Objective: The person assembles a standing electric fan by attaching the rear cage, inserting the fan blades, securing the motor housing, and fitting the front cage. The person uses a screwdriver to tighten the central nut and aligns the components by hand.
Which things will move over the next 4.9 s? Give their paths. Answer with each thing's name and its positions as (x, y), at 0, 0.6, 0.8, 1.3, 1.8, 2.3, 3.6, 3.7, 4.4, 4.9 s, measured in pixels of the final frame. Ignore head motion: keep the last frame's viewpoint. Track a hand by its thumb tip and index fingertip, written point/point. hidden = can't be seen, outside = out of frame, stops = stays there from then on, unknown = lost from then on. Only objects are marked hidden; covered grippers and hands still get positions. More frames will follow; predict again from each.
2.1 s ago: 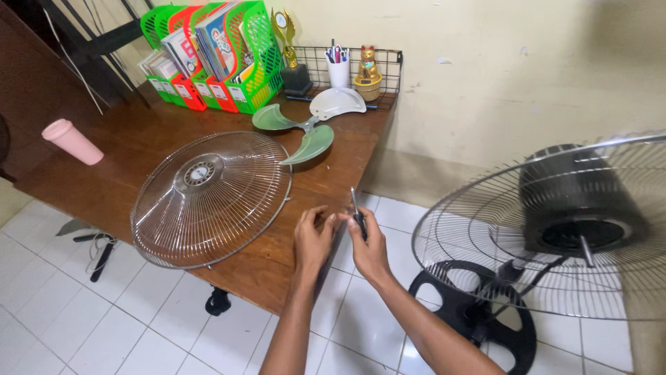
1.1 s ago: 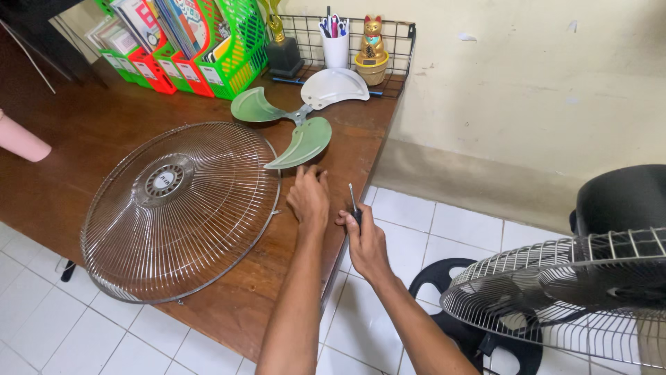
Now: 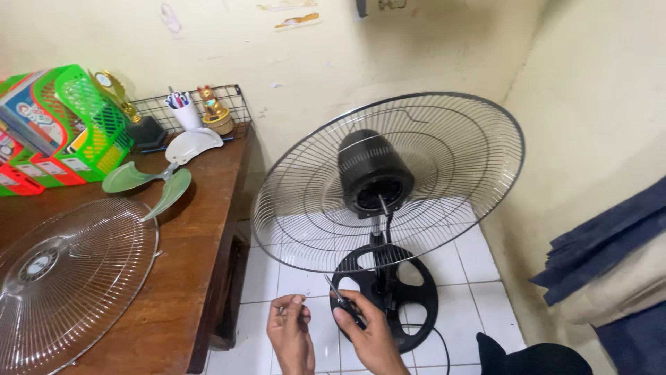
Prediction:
black-handled screwdriver: (344, 301) (438, 327) (443, 334) (442, 354) (434, 358) (420, 347) (396, 236) (394, 234) (392, 225) (390, 228)
small metal screw: hidden hidden (393, 306) (409, 314) (398, 317) (403, 316) hidden hidden hidden hidden
left hand: (298, 299)/(295, 300) (376, 304)/(378, 306) (389, 306)/(391, 297) (397, 310)/(407, 313) (384, 313)/(397, 317) (390, 312)/(404, 315) (366, 283)/(344, 286) (365, 278)/(338, 275) (356, 266)/(359, 259) (357, 266)/(358, 259)
right hand: (335, 311)/(333, 297) (430, 342)/(428, 318) (439, 350)/(436, 328) (443, 369)/(438, 339) (435, 374)/(431, 344) (434, 368)/(427, 327) (403, 250)/(396, 225) (400, 246)/(395, 222) (395, 235)/(393, 212) (392, 238)/(399, 225)

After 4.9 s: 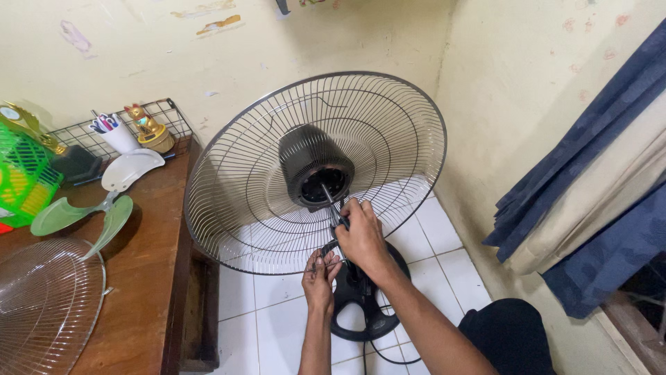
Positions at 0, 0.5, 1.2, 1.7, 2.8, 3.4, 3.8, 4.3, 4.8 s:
left hand: (320, 259)/(322, 251) (319, 258)/(320, 250) (318, 256)/(319, 248) (317, 257)/(318, 248) (318, 255)/(320, 247) (320, 255)/(320, 246) (321, 253)/(321, 246) (332, 280)/(332, 281) (326, 193)/(334, 177)
right hand: (342, 226)/(347, 212) (343, 218)/(347, 211) (341, 221)/(348, 215) (338, 221)/(351, 208) (339, 218)/(350, 204) (339, 212)/(350, 214) (342, 215)/(353, 207) (342, 220)/(351, 208) (347, 220)/(351, 208)

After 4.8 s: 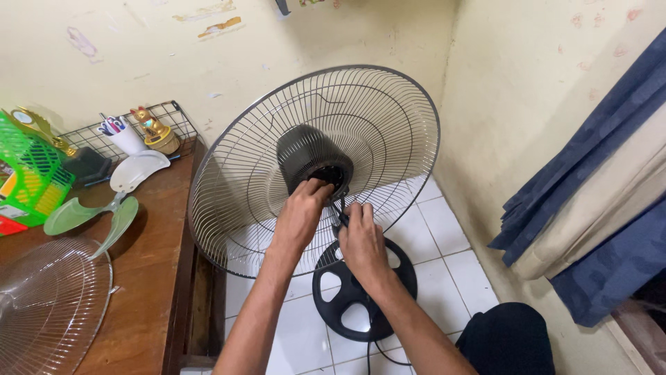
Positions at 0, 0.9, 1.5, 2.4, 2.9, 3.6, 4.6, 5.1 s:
left hand: (322, 199)/(330, 182) (238, 229)/(189, 205) (228, 225)/(220, 211) (230, 227)/(223, 213) (225, 226)/(220, 214) stops
right hand: (344, 226)/(349, 214) (342, 217)/(352, 213) (345, 222)/(354, 221) (347, 229)/(355, 223) (348, 234)/(353, 222) (345, 231)/(353, 232) stops

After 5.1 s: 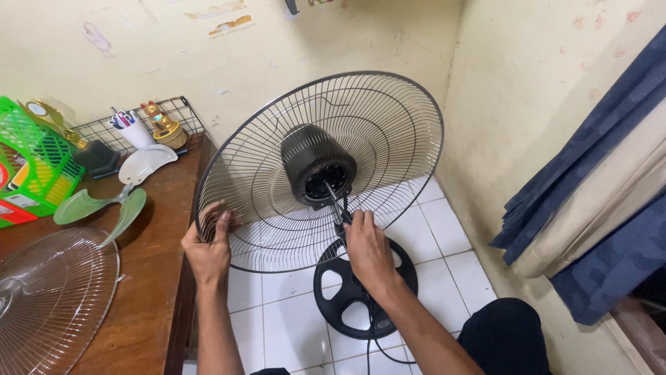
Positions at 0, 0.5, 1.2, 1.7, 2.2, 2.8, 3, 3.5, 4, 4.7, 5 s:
black-handled screwdriver: (346, 216) (348, 214) (343, 215) (341, 214) (345, 215) (346, 217) (346, 218) (378, 230) (369, 214) (360, 216) (361, 214)
black fan head with rear wire cage: (321, 172) (322, 171) (322, 173) (320, 174) (322, 174) (325, 178) (321, 178) (325, 194) (336, 197) (333, 196) (331, 195)
left hand: (227, 213)/(225, 205) (228, 213)/(225, 204) (229, 213)/(225, 205) (228, 214)/(225, 206) (228, 216)/(225, 208) (230, 220)/(229, 212) (229, 225)/(227, 214) (233, 203)/(209, 167) (262, 177)/(265, 159) (263, 180)/(264, 162) (262, 179)/(262, 164)
right hand: (346, 226)/(354, 223) (349, 223)/(356, 217) (343, 227)/(351, 220) (342, 227)/(340, 207) (350, 228)/(348, 207) (347, 221)/(347, 213) (348, 220)/(345, 206) (375, 242)/(377, 219) (370, 222)/(365, 199) (361, 225)/(359, 204) (362, 223)/(358, 205)

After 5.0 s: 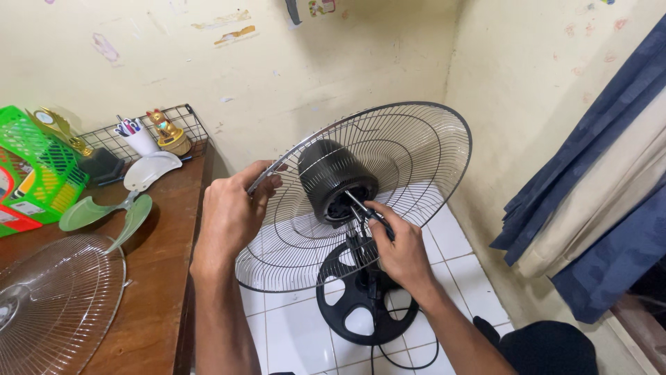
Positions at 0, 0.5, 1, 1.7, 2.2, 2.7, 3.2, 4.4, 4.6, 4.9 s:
right hand: (373, 222)/(368, 204) (376, 219)/(370, 201) (368, 224)/(372, 209) (372, 215)/(376, 201) (373, 218)/(381, 214) (374, 221)/(387, 217) (374, 214)/(384, 205) (375, 220)/(377, 198) (377, 224)/(364, 195) (369, 215)/(360, 195)

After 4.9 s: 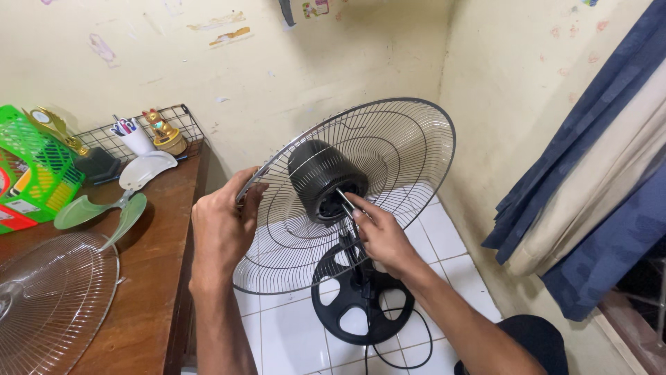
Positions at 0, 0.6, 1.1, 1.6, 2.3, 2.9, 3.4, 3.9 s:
right hand: (354, 212)/(346, 193) (357, 217)/(354, 197) (359, 214)/(361, 195) (359, 207)/(347, 209) (359, 210)/(344, 203) (354, 211)/(346, 196) stops

